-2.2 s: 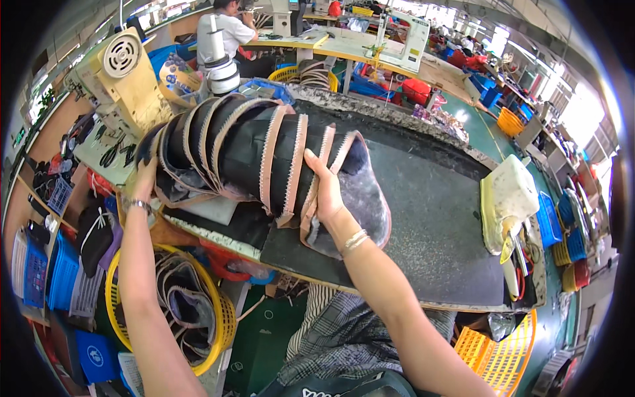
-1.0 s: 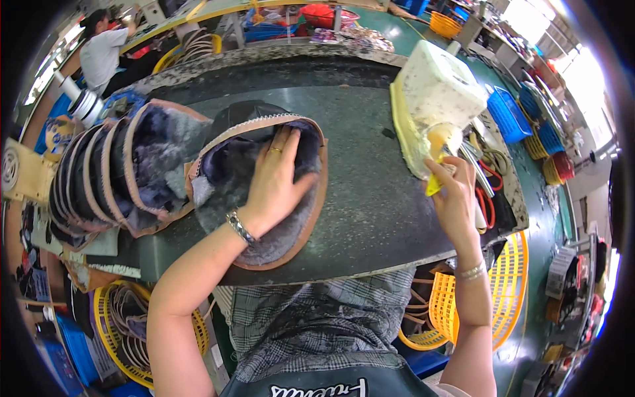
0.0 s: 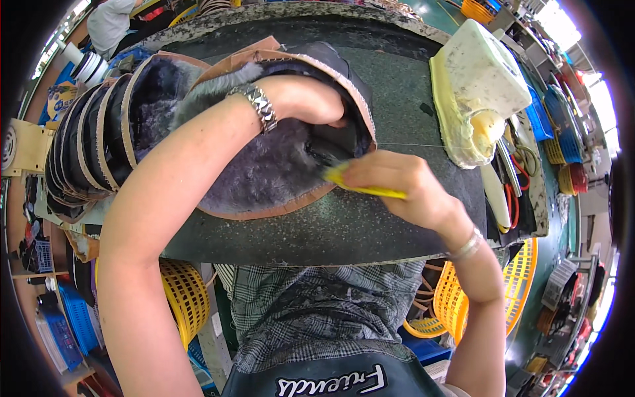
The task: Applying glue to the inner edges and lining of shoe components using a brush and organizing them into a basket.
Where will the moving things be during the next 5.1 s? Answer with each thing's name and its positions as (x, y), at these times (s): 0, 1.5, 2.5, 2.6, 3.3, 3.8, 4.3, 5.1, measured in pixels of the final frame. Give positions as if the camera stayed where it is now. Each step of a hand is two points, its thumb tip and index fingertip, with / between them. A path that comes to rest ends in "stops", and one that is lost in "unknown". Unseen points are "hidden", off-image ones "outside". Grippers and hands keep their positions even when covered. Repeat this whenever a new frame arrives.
yellow glue brush: (357, 183) (516, 174) (490, 183) (459, 167) (346, 208) (339, 176) (459, 210) (513, 148)
fur-lined black shoe upper: (278, 144) (309, 124) (324, 79) (329, 79) (324, 114) (326, 122) (345, 99) (200, 33)
fur-lined black shoe upper: (162, 101) (162, 101) (162, 101) (162, 101) (162, 101) (162, 101) (162, 101) (205, 124)
left hand: (337, 123)/(339, 117) (295, 157)/(273, 131) (335, 109)/(325, 103) (331, 101)/(320, 96) (286, 152)/(293, 135) (295, 142)/(293, 135) (248, 54)/(268, 10) (133, 61)/(158, 38)
right hand: (381, 188)/(357, 177) (528, 173)/(522, 164) (503, 181)/(496, 167) (467, 166)/(463, 152) (351, 190)/(336, 162) (346, 164)/(346, 159) (486, 202)/(482, 184) (519, 143)/(517, 138)

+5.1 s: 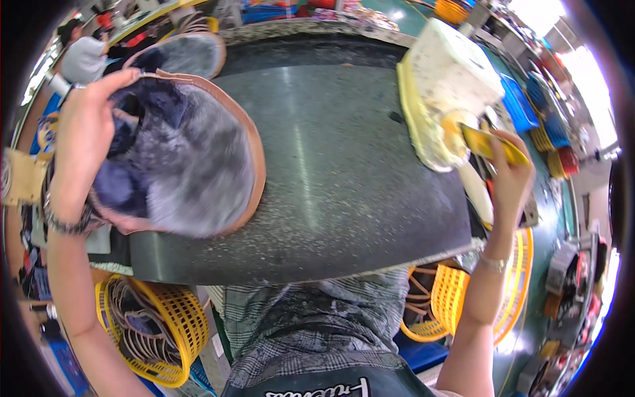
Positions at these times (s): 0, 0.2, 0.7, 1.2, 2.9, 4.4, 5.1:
yellow glue brush: (486, 144) (464, 135) (463, 186) (387, 191) (337, 187) (437, 172) (285, 182)
fur-lined black shoe upper: (181, 157) (224, 220) (246, 182) (258, 188) (261, 194) (283, 110) (279, 113)
left hand: (112, 101)/(132, 78) (224, 112)/(257, 97) (301, 193)/(301, 162) (313, 158)/(314, 147) (308, 156)/(312, 145) (298, 129)/(277, 118) (267, 127)/(267, 131)
right hand: (493, 138)/(492, 133) (472, 126)/(470, 123) (477, 178)/(470, 168) (394, 187)/(391, 175) (342, 181)/(326, 170) (454, 162)/(444, 155) (297, 185)/(282, 164)

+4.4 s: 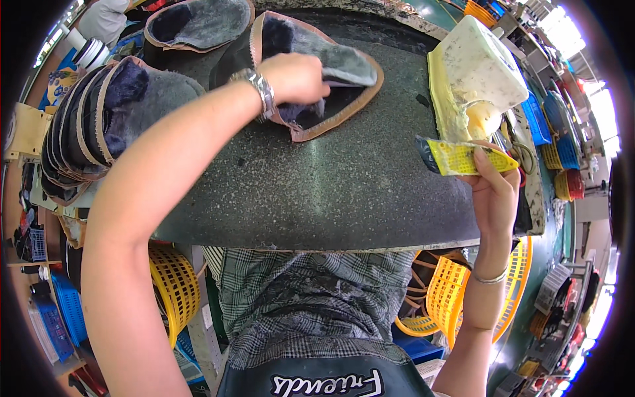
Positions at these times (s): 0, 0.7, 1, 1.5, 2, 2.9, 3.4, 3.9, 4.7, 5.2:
yellow glue brush: (461, 158) (309, 143) (307, 182) (281, 197) (292, 134) (449, 172) (481, 179) (475, 185) (486, 126) (492, 169)
fur-lined black shoe upper: (313, 74) (309, 77) (296, 113) (272, 121) (281, 81) outside (215, 19) (220, 25) stops
fur-lined black shoe upper: (144, 101) (144, 101) (144, 101) (144, 101) (144, 101) (144, 101) (160, 147) (170, 151) (261, 128) (281, 140)
left hand: (325, 96)/(304, 82) (294, 89)/(293, 93) (256, 144)/(277, 130) (227, 125)/(225, 116) (249, 105)/(248, 102) outside (205, 163)/(197, 103) (203, 66)/(218, 49) (203, 40)/(225, 40) (343, 128)/(340, 107)
right hand: (479, 150)/(469, 142) (320, 148)/(309, 124) (319, 158)/(302, 146) (280, 177)/(266, 163) (298, 126)/(297, 122) (473, 168)/(467, 155) (499, 176)/(495, 162) (497, 180)/(491, 164) (490, 119)/(488, 114) (504, 161)/(497, 148)

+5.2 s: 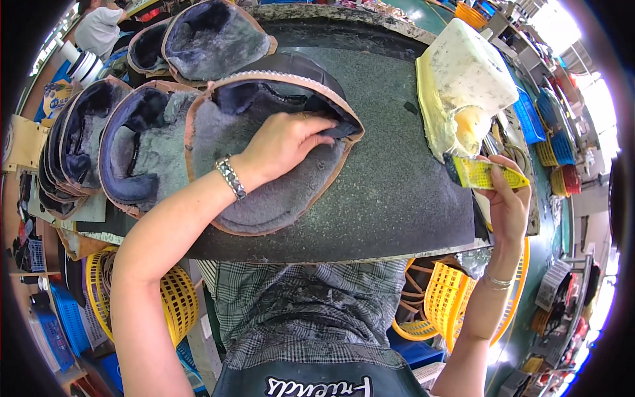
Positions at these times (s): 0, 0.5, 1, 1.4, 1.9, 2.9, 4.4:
yellow glue brush: (482, 174) (355, 173) (489, 135) (493, 165) (490, 191) (490, 168) (347, 179)
fur-lined black shoe upper: (270, 154) (276, 148) (274, 170) (322, 108) (307, 135) (323, 89) (314, 108)
left hand: (330, 140)/(327, 119) (348, 124)/(343, 121) (291, 92)/(336, 61) (250, 122)/(282, 86) (249, 160)/(259, 132) (282, 175)/(297, 137) (276, 138)/(278, 120)
right hand: (494, 165)/(487, 152) (376, 176)/(354, 170) (491, 125)/(489, 123) (504, 158)/(499, 152) (506, 187)/(498, 173) (506, 170)/(501, 159) (342, 155)/(307, 143)

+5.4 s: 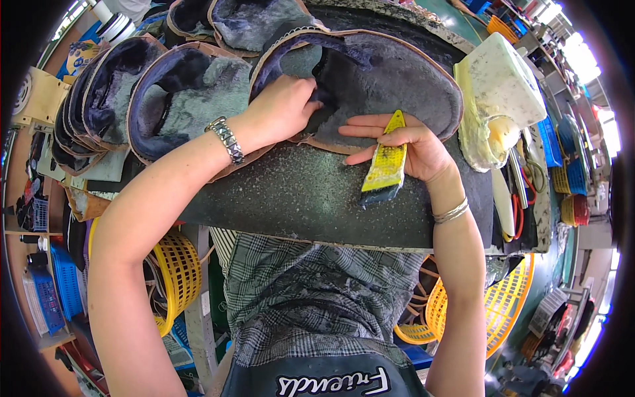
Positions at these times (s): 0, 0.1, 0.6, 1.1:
yellow glue brush: (386, 164) (386, 163) (364, 130) (465, 186)
fur-lined black shoe upper: (359, 89) (360, 88) (371, 83) (391, 70)
left hand: (327, 102)/(308, 96) (327, 97)/(309, 96) (337, 93)/(324, 103) (326, 85)/(363, 56)
right hand: (389, 140)/(354, 125) (392, 139)/(358, 123) (377, 120)/(377, 110) (486, 182)/(485, 161)

